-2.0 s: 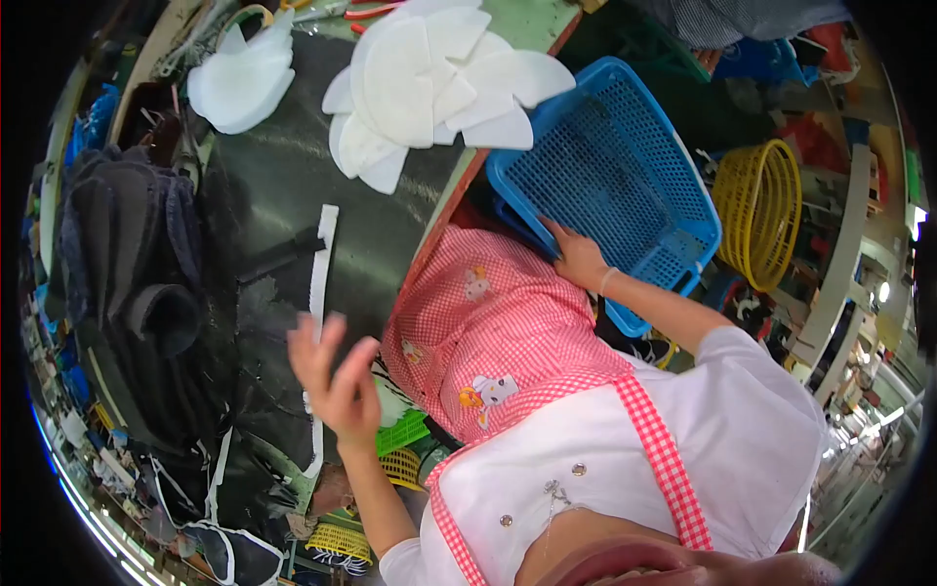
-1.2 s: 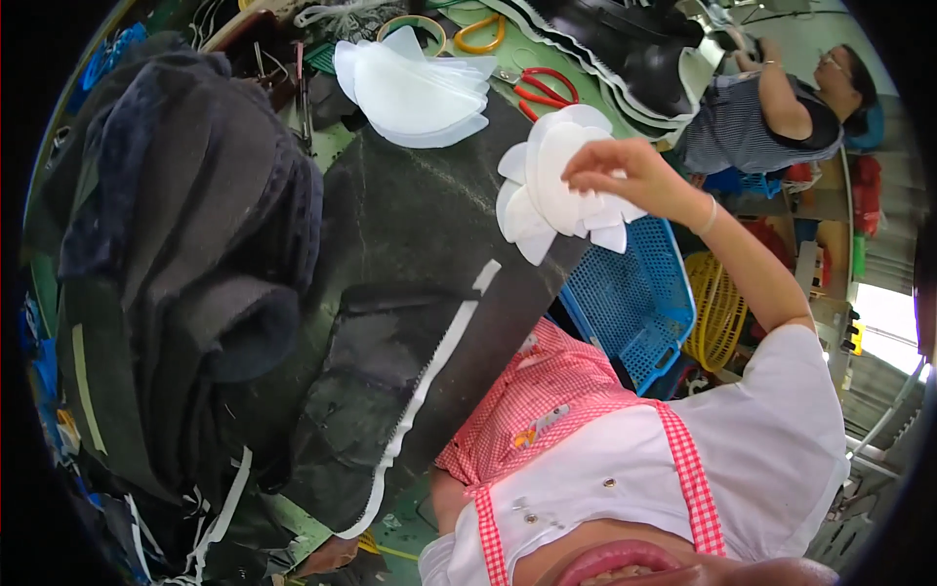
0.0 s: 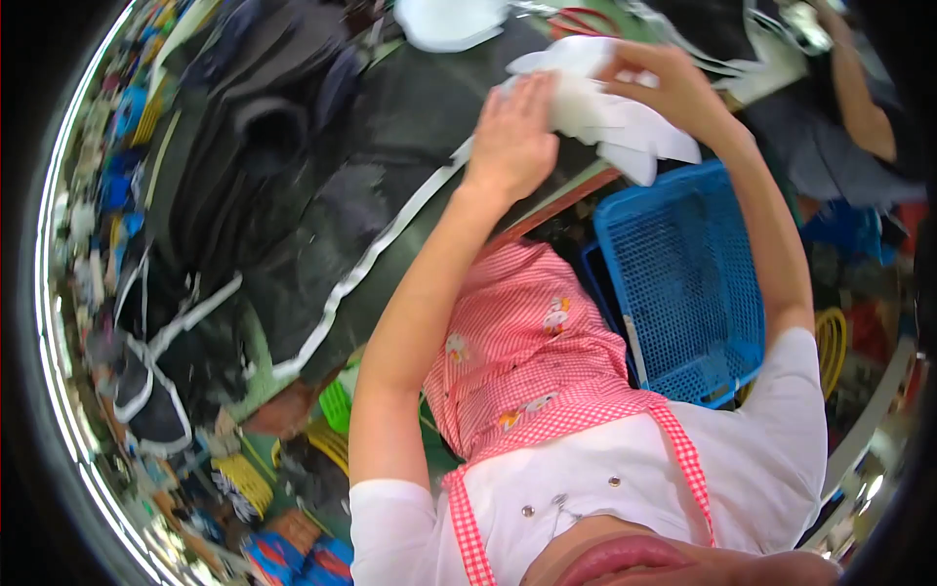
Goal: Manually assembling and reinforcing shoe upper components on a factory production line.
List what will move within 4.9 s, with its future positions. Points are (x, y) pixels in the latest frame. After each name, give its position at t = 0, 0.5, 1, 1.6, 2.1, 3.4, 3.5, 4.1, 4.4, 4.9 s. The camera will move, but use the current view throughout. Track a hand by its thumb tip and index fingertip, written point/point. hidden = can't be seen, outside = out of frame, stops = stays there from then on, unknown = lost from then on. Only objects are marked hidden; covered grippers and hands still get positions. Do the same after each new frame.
black leather shoe upper with white trim: (344, 227) (344, 227) (344, 227) (344, 227) (346, 253) (339, 222) (334, 237) (334, 237) (334, 237) (335, 251)
white notched semicircular stiffener: (571, 62) (615, 52) (369, 222) (390, 243) (354, 245) (369, 177) stops
pale white curved toe stiffener: (451, 18) hidden hidden hidden hidden outside outside (290, 336) (326, 337) (330, 326)
left hand: (546, 132)/(549, 73) (379, 271)/(350, 229) (322, 253)/(337, 262) (357, 289)/(342, 292) (368, 242)/(354, 231) (511, 78)/(479, 43) (501, 62)/(477, 33) (264, 322)/(275, 328) (314, 328)/(318, 339) (346, 304)/(320, 296)
right hand: (609, 90)/(618, 78) (666, 81)/(643, 59) (387, 180)/(402, 180) (432, 212)/(440, 190) (382, 225)/(369, 213) outside outside (317, 310)/(341, 308) (353, 313)/(370, 306) (406, 364)/(374, 347)

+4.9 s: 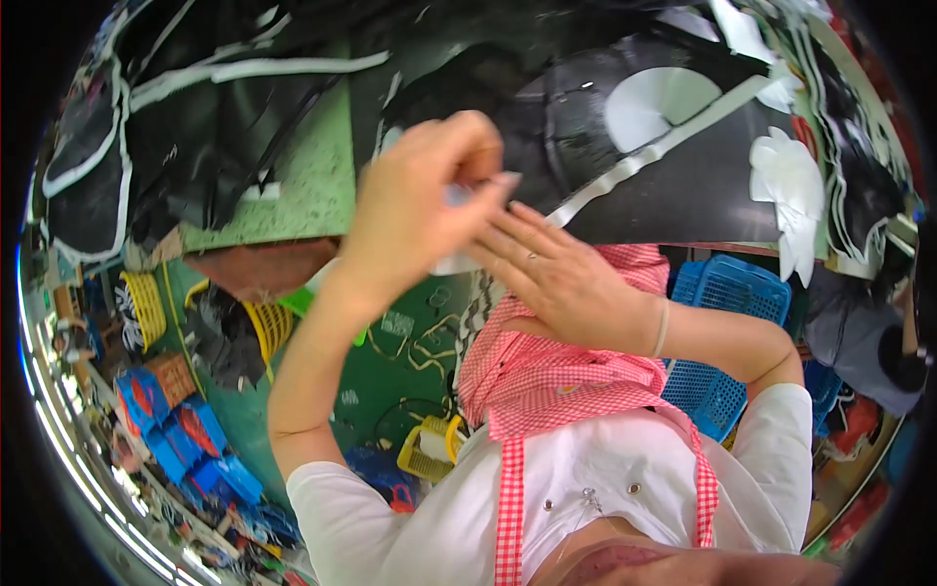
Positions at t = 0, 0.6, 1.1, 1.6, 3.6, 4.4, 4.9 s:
black leather shoe upper with white trim: (564, 125) (706, 24) (691, 228) (671, 252) (703, 199) (651, 161) (660, 169)
dark fleece shoe lining: hidden hidden hidden hidden outside outside (566, 0)
left hand: (508, 186)/(480, 153) (642, 156)/(634, 122) (685, 147)/(657, 122) (683, 147)/(645, 134) outside unknown
right hand: (512, 294)/(494, 256) (761, 100)/(733, 62) (729, 245)/(714, 180) (672, 314)/(653, 260) (723, 114)/(726, 95) (625, 81)/(631, 77) (651, 98)/(659, 92)

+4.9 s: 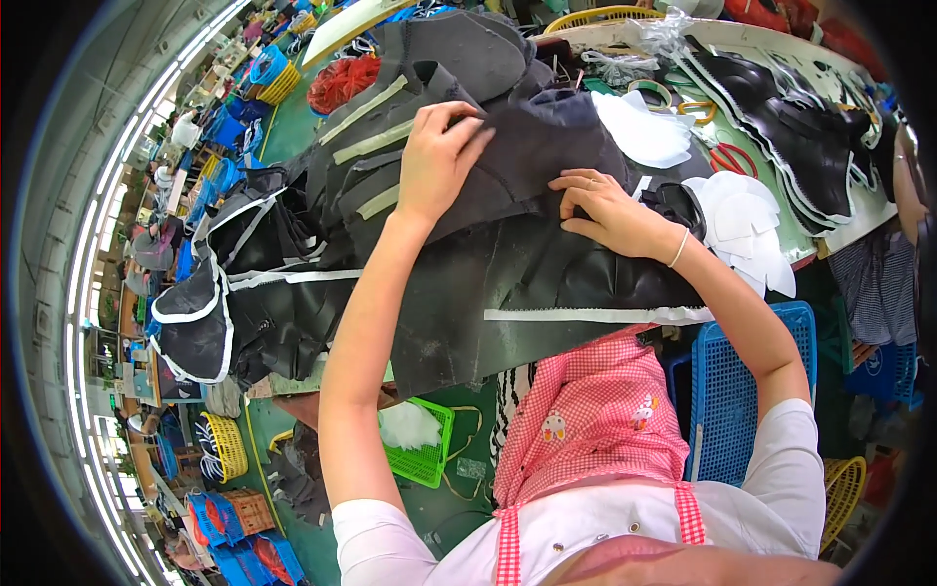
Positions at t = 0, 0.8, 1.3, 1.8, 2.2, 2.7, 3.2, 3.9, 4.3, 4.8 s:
black leather shoe upper with white trim: (600, 278) (642, 416) (606, 423) (522, 410) (546, 414) (540, 410) (548, 421) (555, 426) (568, 414) (541, 427)
dark fleece shoe lining: (490, 183) (519, 308) (528, 331) (535, 318) (538, 338) (552, 337) (550, 347) (549, 383) (562, 364) (569, 368)
left hand: (478, 143)/(483, 116) (531, 259)/(494, 265) (423, 285)/(406, 271) (499, 311)/(501, 310) (507, 350)/(524, 339) (497, 341)/(539, 345) (536, 378)/(543, 361) (497, 391)/(511, 384) (531, 375)/(534, 360) (540, 399)/(531, 380)
right hand: (570, 229)/(575, 220) (606, 387)/(598, 372) (606, 379)/(604, 363) (534, 374)/(535, 358) (554, 359)/(557, 341) (557, 357)/(565, 340) (554, 361)/(578, 339) (593, 395)/(618, 381) (592, 384)/(616, 370) (641, 388)/(649, 371)

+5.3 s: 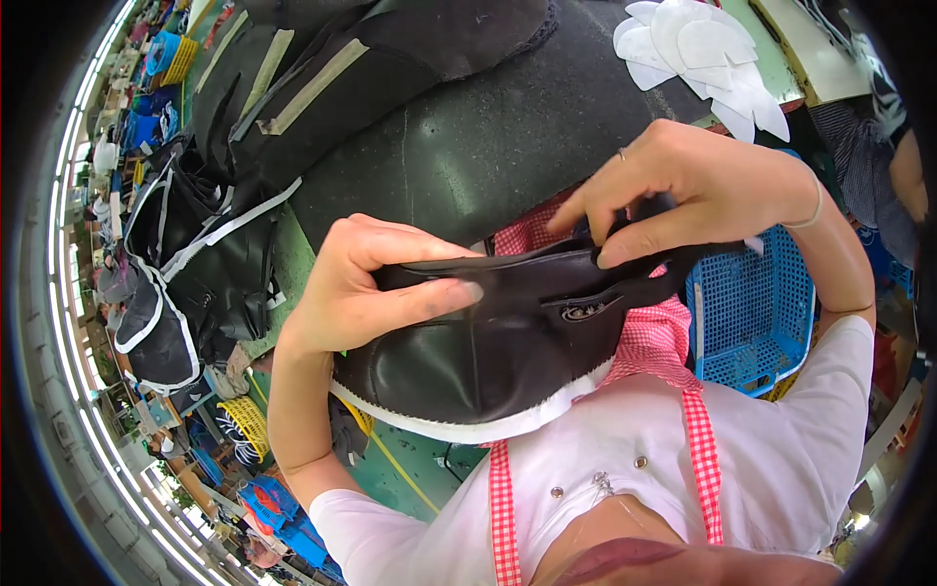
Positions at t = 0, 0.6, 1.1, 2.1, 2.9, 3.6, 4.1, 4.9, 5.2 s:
black leather shoe upper with white trim: (498, 344) (489, 333) (517, 331) (549, 299) (511, 325) (555, 286) (529, 326) (531, 309) (533, 308)
dark fleece shoe lining: (534, 253) (558, 240) (559, 255) (565, 211) (558, 229) (571, 217) (571, 198) (548, 179) (546, 176)
left hand: (472, 299)/(480, 264) (468, 281)/(477, 259) (426, 311)/(454, 283) (507, 267)/(480, 249) (490, 292)/(480, 263) (503, 282)/(488, 243) (482, 290)/(491, 256) (498, 283)/(482, 248) (486, 277)/(494, 235)
right hand: (616, 257)/(616, 241) (621, 220)/(590, 198) (616, 258)/(598, 246) (630, 206)/(605, 208) (616, 261)/(626, 231) (606, 246)/(638, 207) (621, 238)/(651, 209) (651, 200)/(652, 179) (645, 192)/(658, 171)

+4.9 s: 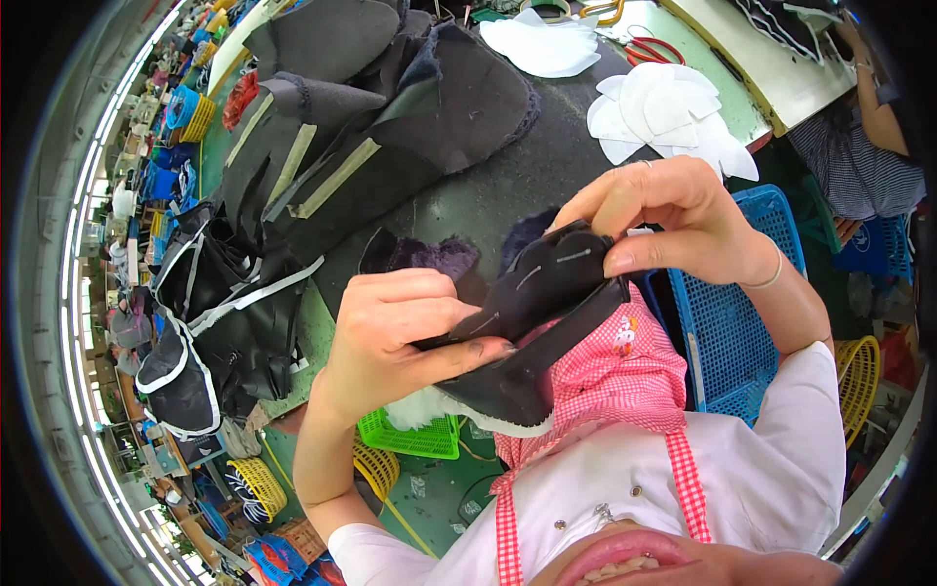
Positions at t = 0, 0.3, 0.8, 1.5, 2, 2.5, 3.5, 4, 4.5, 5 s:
black leather shoe upper with white trim: (520, 366) (520, 365) (519, 354) (524, 354) (517, 326) (457, 279) (399, 291) (368, 297) (360, 268) (365, 259)
dark fleece shoe lining: (527, 264) (525, 262) (536, 239) (519, 264) (531, 206) (486, 214) (411, 246) (449, 251) (460, 243) (436, 213)
left hand: (494, 348)/(480, 321) (485, 344)/(488, 310) (526, 299)/(504, 281) (502, 289)/(503, 269) (483, 292)/(490, 254) (419, 299)/(417, 289) (340, 270)/(299, 279) (450, 307)/(462, 283) (432, 288)/(437, 289) (438, 298)/(452, 285)
right hand: (608, 271)/(608, 254) (601, 266)/(611, 247) (603, 250)/(612, 190) (558, 271)/(553, 244) (564, 263)/(552, 249) (587, 284)/(567, 267) (384, 181)/(397, 160) (546, 155)/(544, 188) (529, 155)/(544, 153) (519, 249)/(478, 216)

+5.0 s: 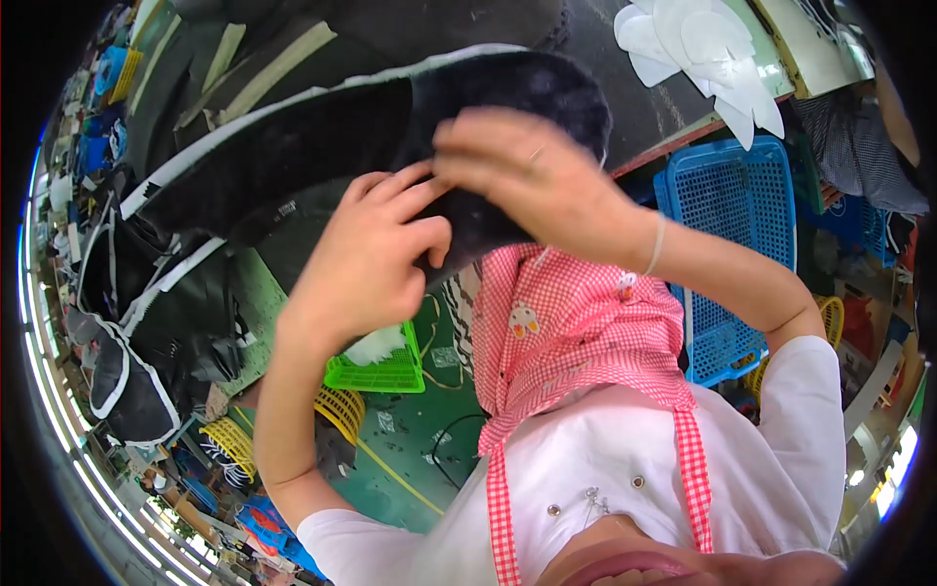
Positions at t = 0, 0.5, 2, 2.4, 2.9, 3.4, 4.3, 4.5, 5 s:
black leather shoe upper with white trim: (307, 205) (393, 280) (494, 174) (296, 139) (557, 310) (589, 349) (549, 298) stops
dark fleece shoe lining: (403, 132) (413, 197) (379, 104) (256, 251) (402, 261) (546, 274) hidden hidden hidden
left hand: (408, 245)/(426, 228) (377, 197)/(355, 160) (392, 244)/(350, 221) (150, 226)/(127, 190) (444, 315)/(382, 274) (547, 383)/(535, 330) (526, 284)/(550, 245) (590, 146)/(608, 131) (584, 18)/outside
right hand: (513, 178)/(464, 136) (506, 224)/(448, 180) (613, 125)/(582, 72) (506, 120)/(427, 84) (495, 300)/(482, 230) (578, 352)/(543, 300) (643, 148)/(634, 145) (596, 0)/outside outside

